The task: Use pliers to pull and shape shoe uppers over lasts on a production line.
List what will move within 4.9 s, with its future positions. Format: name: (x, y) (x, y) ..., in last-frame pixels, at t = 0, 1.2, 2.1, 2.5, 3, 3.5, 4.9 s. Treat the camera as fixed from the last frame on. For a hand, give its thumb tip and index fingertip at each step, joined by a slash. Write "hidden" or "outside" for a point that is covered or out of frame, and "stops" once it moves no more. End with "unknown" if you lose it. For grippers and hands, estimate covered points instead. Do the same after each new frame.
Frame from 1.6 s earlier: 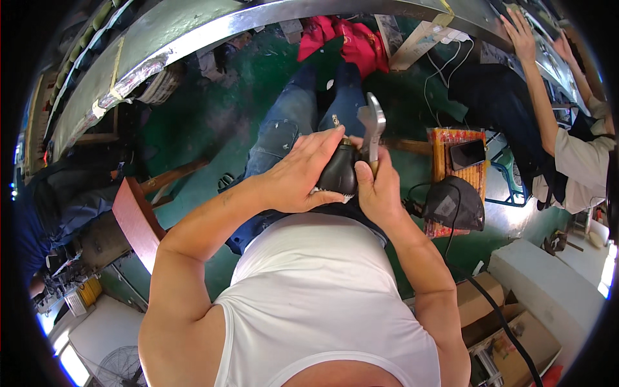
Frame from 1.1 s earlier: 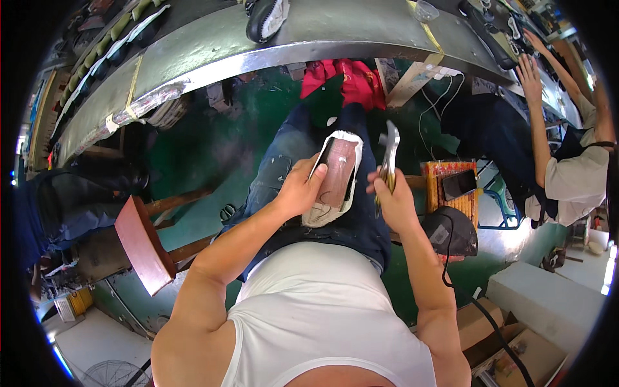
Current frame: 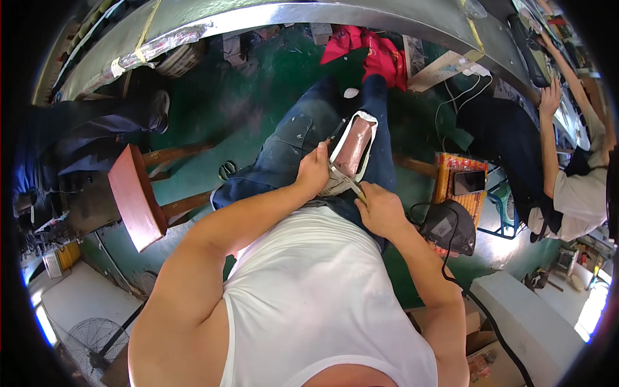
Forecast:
metal lasting pliers: (350, 184) (358, 162) (376, 176) (377, 175) (362, 174) (366, 168) (354, 194)
black loafer upper on a last: (350, 153) (351, 153) (349, 159) (361, 166) (352, 161) (355, 158) (351, 164)
left hand: (322, 143)/(327, 144) (337, 185)/(324, 144) (338, 155)/(340, 142) (349, 165)/(350, 159) (349, 149)/(349, 132) (351, 156)/(358, 130) (362, 158)/(358, 135)
right hand: (360, 201)/(365, 193) (365, 180)/(373, 186) (380, 205)/(380, 197) (388, 199)/(393, 200) (362, 196)/(366, 192) (358, 185)/(356, 191) (365, 211)/(374, 205)

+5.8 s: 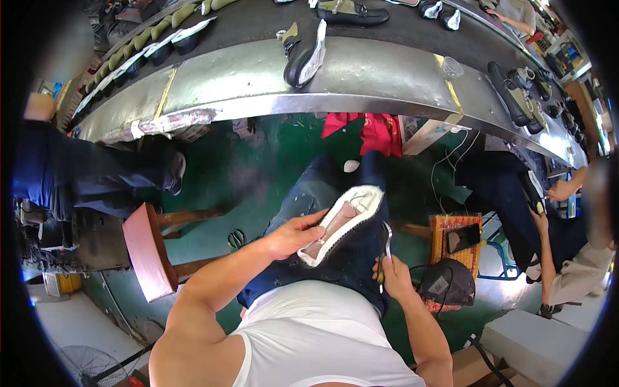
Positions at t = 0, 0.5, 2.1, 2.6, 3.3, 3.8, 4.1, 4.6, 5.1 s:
metal lasting pliers: (386, 252) (375, 239) (389, 208) (381, 211) (385, 197) (375, 209) (373, 237) (389, 243) (389, 217)
black loafer upper on a last: (340, 225) (403, 33) (418, 32) (418, 32) (418, 32) (418, 32) (418, 32) hidden hidden
black loafer upper on a last: hidden hidden outside (199, 42) (187, 96) stops
black loafer upper on a last: hidden outside outside outside outside outside (266, 118) (338, 230) (345, 242)
left hand: (324, 231)/(333, 213) (410, 29)/(396, 17) (243, 16)/(235, 21) (192, 55)/(182, 45) outside outside (265, 160)/(259, 109) (355, 201)/(337, 192) (339, 264)/(341, 209)
right hand: (385, 257)/(376, 264) (380, 246)/(369, 255) (397, 208)/(384, 225) (388, 210)/(376, 228) (392, 201)/(380, 220) (380, 207)/(367, 223) (381, 238)/(364, 252) (388, 252)/(377, 255) (366, 239)/(370, 227)

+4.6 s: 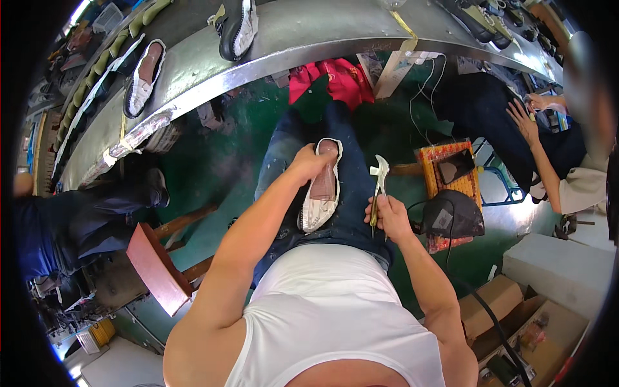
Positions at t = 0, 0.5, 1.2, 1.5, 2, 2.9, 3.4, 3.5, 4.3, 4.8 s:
metal lasting pliers: (379, 187) (367, 158) (369, 204) (364, 198) (349, 127) (356, 211) (341, 209) (338, 212) (367, 169) (347, 170)
black loafer upper on a last: (322, 186) (326, 195) (331, 224) (331, 213) (333, 172) (332, 188) (336, 183) (335, 179) (337, 178) (330, 184)
left hand: (333, 153)/(314, 150) (329, 220)/(312, 162) (319, 180)/(339, 188) (330, 158)/(348, 171) (333, 193)/(322, 156) (317, 223)/(315, 180) (305, 182)/(314, 179) (304, 180)/(312, 178) (336, 199)/(331, 169) (318, 200)/(301, 187)
right hand: (380, 195)/(370, 202) (349, 187)/(352, 174) (340, 219)/(345, 197) (331, 233)/(346, 190) (330, 170)/(352, 127) (369, 226)/(362, 209) (357, 224)/(359, 216) (350, 226)/(352, 217) (373, 197)/(381, 200) (353, 185)/(362, 191)

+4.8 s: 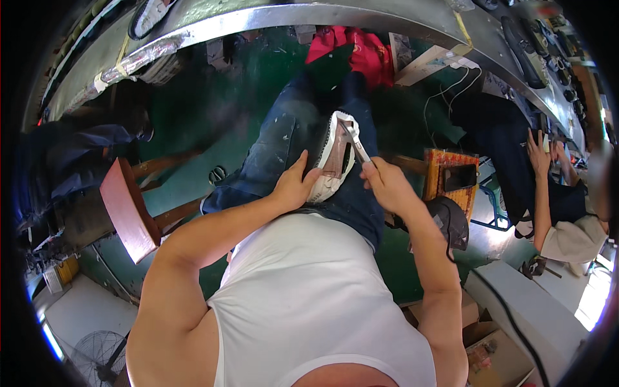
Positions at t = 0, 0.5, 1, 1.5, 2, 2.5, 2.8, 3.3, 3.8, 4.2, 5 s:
metal lasting pliers: (359, 148) (382, 182) (390, 175) (361, 178) (352, 175) (342, 163) (344, 170) (373, 145) (347, 132) (366, 181) (359, 184)
black loafer upper on a last: (335, 157) (339, 148) (326, 163) (329, 164) (332, 168) (325, 165) (329, 156) (334, 162) stops
left hand: (319, 170)/(303, 152) (312, 183)/(315, 134) (357, 118)/(350, 129) (319, 128)/(333, 141) (321, 136)/(332, 139) (308, 140)/(318, 148) (327, 137)/(329, 133) (337, 148)/(333, 142) (341, 152)/(335, 144) (341, 150)/(336, 144) (329, 178)/(315, 141)
right hand: (362, 167)/(367, 175) (379, 195)/(374, 204) (386, 201)/(378, 195) (365, 205)/(364, 199) (359, 198)/(361, 186) (347, 182)/(358, 184) (339, 185)/(344, 190) (372, 163)/(368, 177) (357, 150)/(370, 157) (373, 199)/(379, 201) (367, 198)/(376, 204)

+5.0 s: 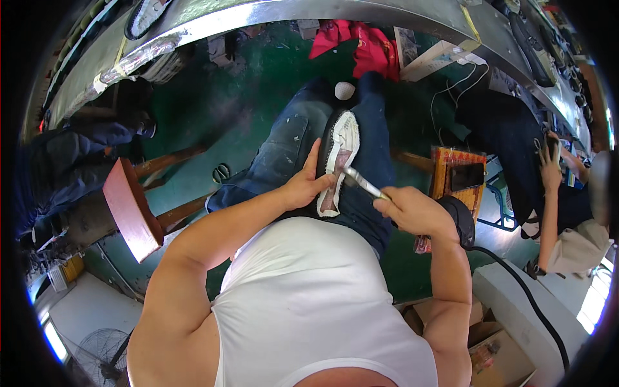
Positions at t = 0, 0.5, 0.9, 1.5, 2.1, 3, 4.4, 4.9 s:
metal lasting pliers: (364, 184) (341, 176) (359, 184) (372, 180) (369, 180) (378, 175) (366, 165) (357, 162)
black loafer upper on a last: (338, 163) (334, 164) (336, 161) (213, 17) outside outside hidden hidden
black loafer upper on a last: outside outside outside outside outside (317, 112) (332, 161) (328, 163)
left hand: (333, 177)/(319, 138) (330, 193)/(313, 140) (334, 137)/(323, 131) outside outside (325, 67)/(327, 28) (339, 134)/(343, 99) (336, 132)/(343, 108)
right hand: (373, 199)/(382, 204) (352, 192)/(364, 192) (362, 204)/(366, 213) (379, 186)/(367, 199) (377, 185)/(362, 199) (373, 190)/(370, 191) (363, 184)/(355, 177) (362, 191)/(366, 176)

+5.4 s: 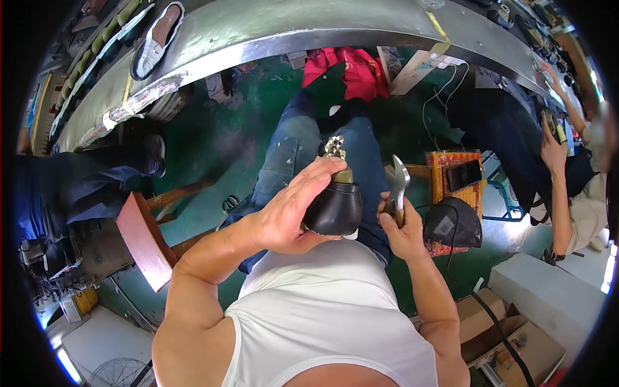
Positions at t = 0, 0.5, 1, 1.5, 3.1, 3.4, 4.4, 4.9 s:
metal lasting pliers: (399, 189) (372, 195) (355, 196) (341, 201) (375, 178) (397, 192) (364, 186) (360, 177)
black loafer upper on a last: (334, 198) (341, 177) (347, 179) (346, 167) (347, 170) (340, 158) (349, 178) (340, 178)
left hand: (339, 233)/(339, 171) (330, 182)/(330, 158) (323, 209)/(329, 170) (311, 155)/(322, 160) (330, 210)/(324, 164) (341, 170)/(334, 117) (339, 171)/(335, 170) (334, 152)/(345, 156)
right hand: (381, 216)/(382, 199) (373, 221)/(373, 210) (376, 213)/(372, 186) (343, 218)/(349, 210) (378, 193)/(374, 202) (397, 202)/(386, 205) (371, 212)/(370, 210) (365, 198)/(371, 202)

